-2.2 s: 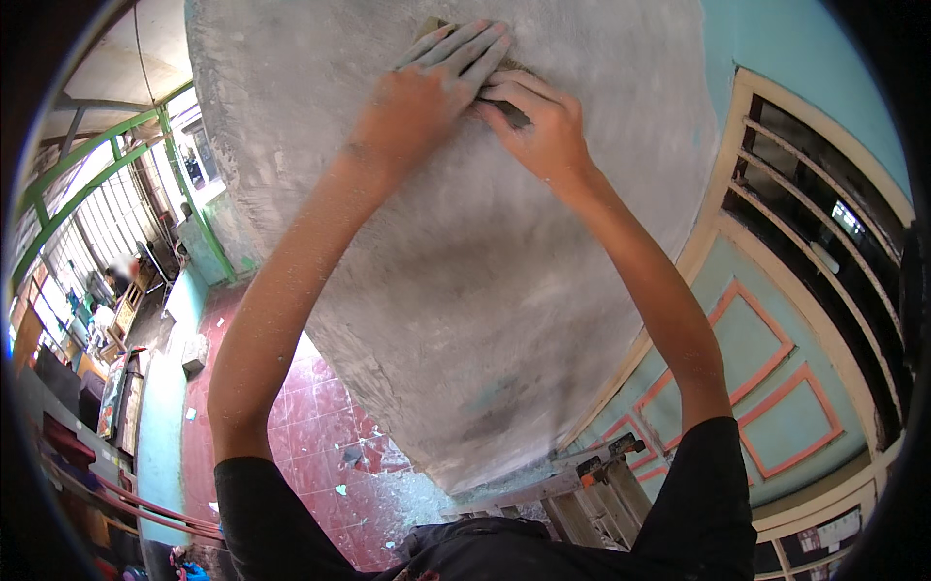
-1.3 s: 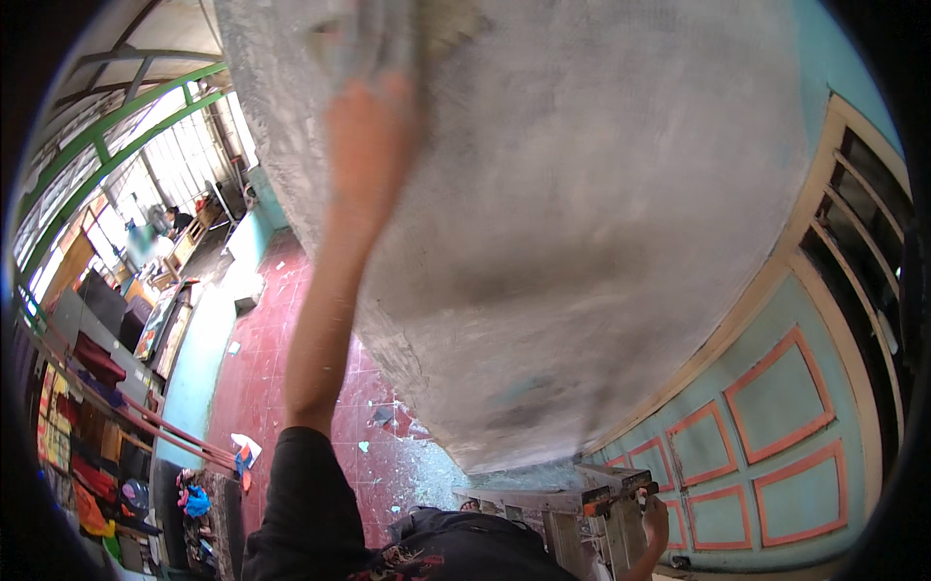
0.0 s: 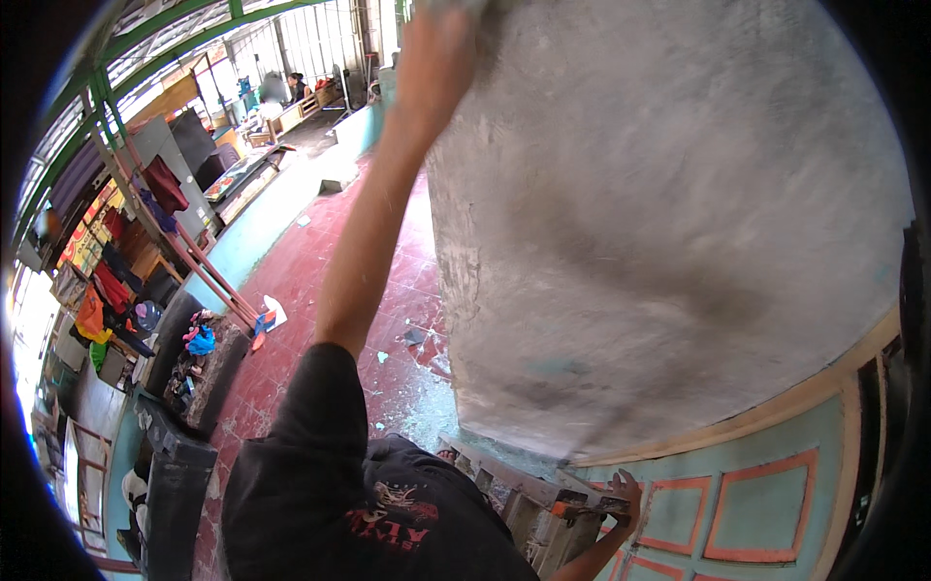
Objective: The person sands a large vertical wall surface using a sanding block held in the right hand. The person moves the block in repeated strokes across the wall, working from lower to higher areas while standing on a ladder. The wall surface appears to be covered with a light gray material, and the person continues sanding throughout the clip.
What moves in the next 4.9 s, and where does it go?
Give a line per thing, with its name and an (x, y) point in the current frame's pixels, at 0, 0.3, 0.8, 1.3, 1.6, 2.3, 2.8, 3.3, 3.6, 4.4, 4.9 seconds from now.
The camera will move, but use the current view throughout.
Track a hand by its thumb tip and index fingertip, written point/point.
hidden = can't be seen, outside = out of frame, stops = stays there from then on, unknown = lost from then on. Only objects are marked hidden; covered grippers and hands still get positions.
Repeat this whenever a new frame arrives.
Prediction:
olive-brown sandpaper sheet: (463, 9) (468, 217) (496, 27) (515, 228) (530, 225) (566, 216) (643, 96) (623, 237) (627, 210) (677, 264) (660, 281)
left hand: (465, 17)/outside (460, 226)/(478, 198) (491, 70)/(516, 19) (506, 244)/(527, 215) outside (550, 234)/(583, 203) (603, 130)/(673, 97) (601, 258)/(638, 239) (597, 226)/(649, 208) (654, 278)/(689, 266) (637, 290)/(680, 279)

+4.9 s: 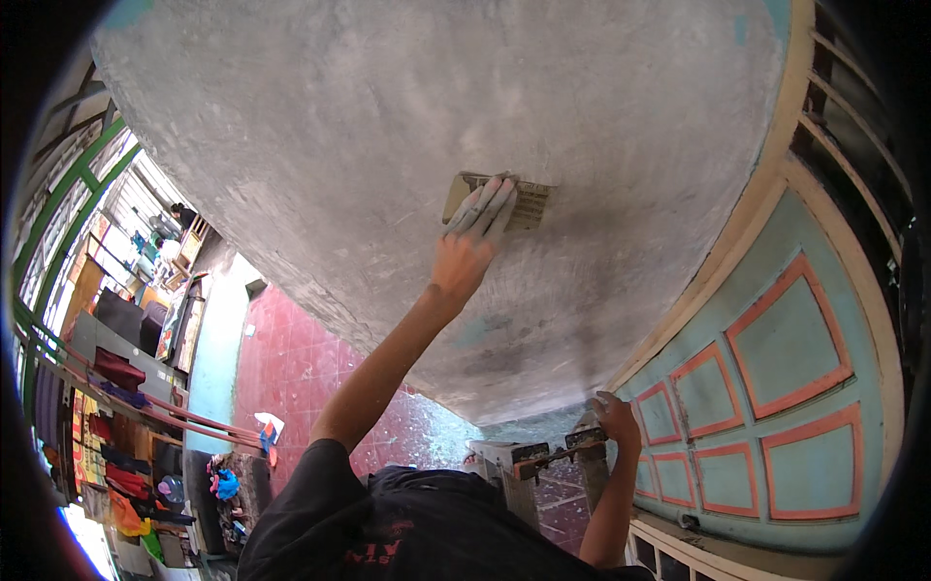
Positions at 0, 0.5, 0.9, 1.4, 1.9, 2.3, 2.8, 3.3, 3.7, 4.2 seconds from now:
olive-brown sandpaper sheet: (498, 202) (500, 186) (490, 187) (495, 181) (487, 193) (484, 213) (502, 49) outside outside outside
left hand: (483, 225)/(513, 187) (475, 219)/(507, 175) (468, 216)/(502, 173) (472, 210)/(513, 170) (465, 212)/(503, 178) (460, 233)/(496, 200) (479, 86)/(529, 38) (480, 29)/outside (433, 7)/outside outside

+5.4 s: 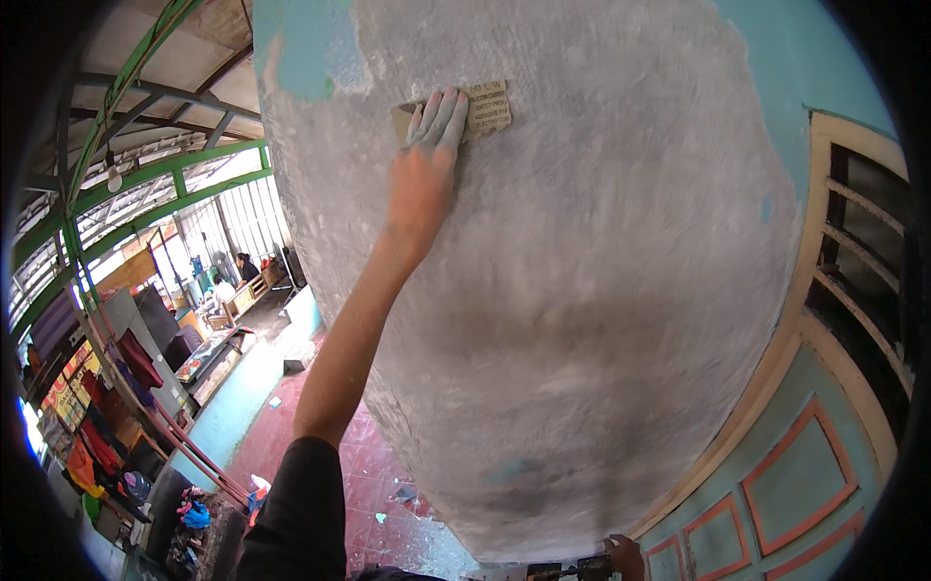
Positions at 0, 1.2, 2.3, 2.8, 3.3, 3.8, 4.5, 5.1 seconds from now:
olive-brown sandpaper sheet: (452, 115) (401, 30) (371, 73) (367, 66) (396, 17) hidden hidden outside
left hand: (444, 140)/(457, 93) (397, 54)/(405, 10) (369, 103)/(369, 59) (363, 99)/(369, 52) (410, 19)/outside outside outside outside

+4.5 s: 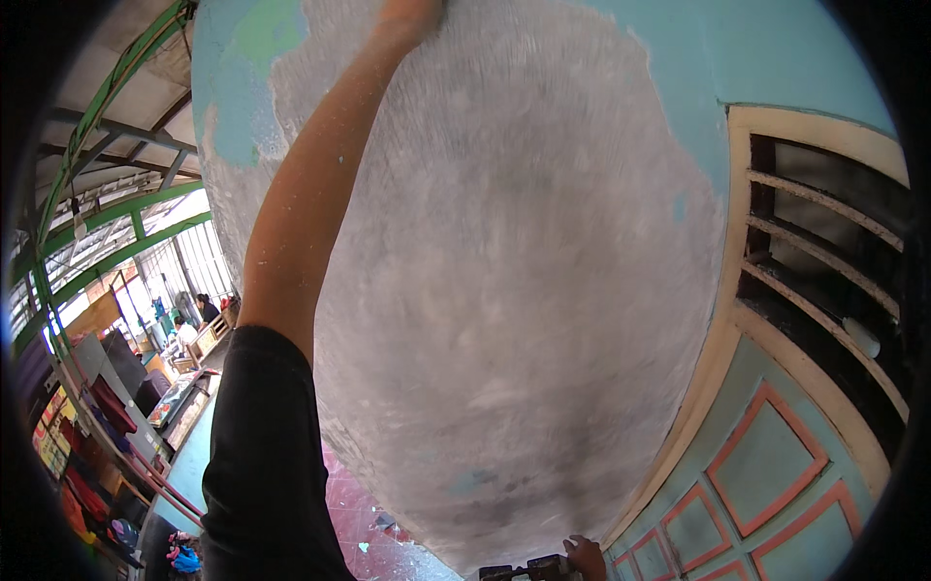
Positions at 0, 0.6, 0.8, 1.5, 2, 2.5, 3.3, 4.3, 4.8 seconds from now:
olive-brown sandpaper sheet: hidden (446, 15) (457, 23) (494, 50) (519, 72) (548, 64) hidden (668, 176) (679, 180)
left hand: outside (447, 22)/outside outside outside (527, 84)/(533, 56) (555, 80)/(561, 51) (625, 52)/(632, 27) (659, 202)/(673, 180) (690, 193)/(701, 169)

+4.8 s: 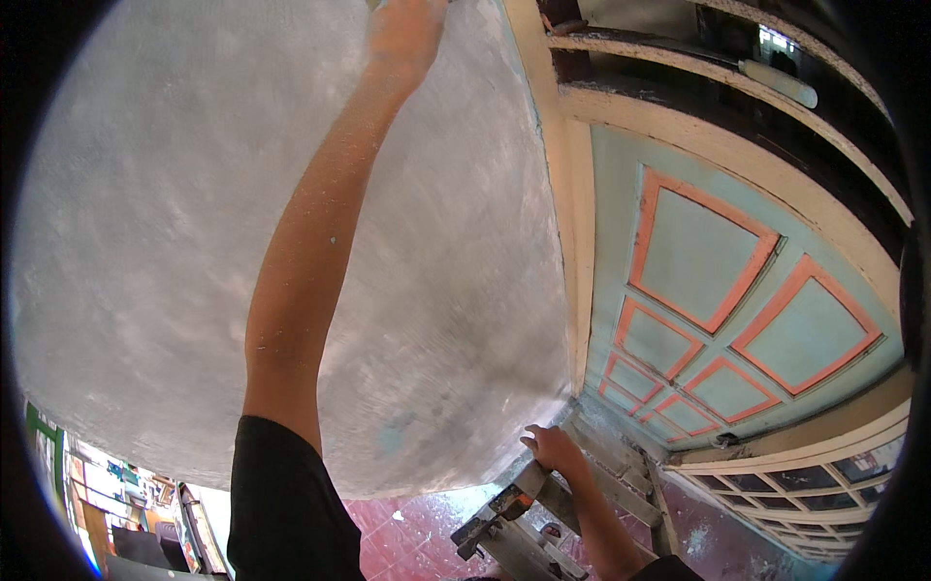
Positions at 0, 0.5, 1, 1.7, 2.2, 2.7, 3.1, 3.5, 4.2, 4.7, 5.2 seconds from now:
olive-brown sandpaper sheet: (407, 3) (491, 100) (506, 132) (411, 32) (464, 125) (392, 63) (374, 110) (399, 15) (333, 266) (163, 111) (273, 285)
left hand: (429, 8)/outside (493, 118)/(491, 106) (508, 154)/(513, 139) (407, 63)/(428, 44) (466, 151)/(481, 125) (384, 103)/(395, 87) (376, 122)/(389, 98) (405, 26)/(410, 13) (334, 294)/(352, 254) (150, 139)/(144, 80) (292, 308)/(284, 263)
right hand: (520, 440)/(529, 433) (518, 436)/(526, 429) (515, 440)/(524, 431) (517, 437)/(524, 428) (520, 435)/(528, 425) (523, 433)/(529, 423) (523, 435)/(530, 424) (523, 437)/(530, 426) (530, 427)/(535, 417) stops

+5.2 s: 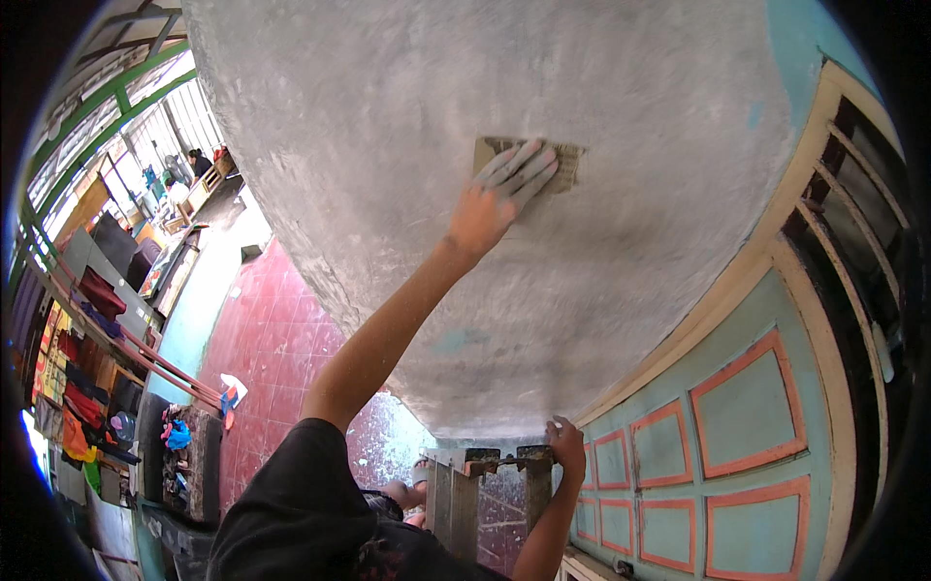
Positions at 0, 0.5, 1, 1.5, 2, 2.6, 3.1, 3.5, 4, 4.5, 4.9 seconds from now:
olive-brown sandpaper sheet: (528, 164) (492, 187) (474, 194) (455, 207) (448, 144) (445, 60) (428, 233) (383, 146) (390, 233) (377, 236) (406, 298)
left hand: (521, 191)/(555, 160) (484, 214)/(507, 187) (464, 230)/(470, 219) (413, 270)/(417, 261) (368, 439)/(375, 434) (359, 481)/(361, 481) (355, 478)/(357, 477) (359, 490)/(360, 488) (353, 491)/(354, 490) (354, 497)/(354, 496) (342, 491)/(342, 488)
right hand: (550, 423)/(555, 417) (544, 298)/(553, 248) (486, 227)/(468, 190) (444, 232)/(423, 201) (439, 158)/(416, 134) (439, 86)/(402, 60) (422, 251)/(396, 238) (375, 171)/(342, 151) (382, 243)/(358, 232) (367, 252)/(342, 240) (400, 313)/(375, 303)

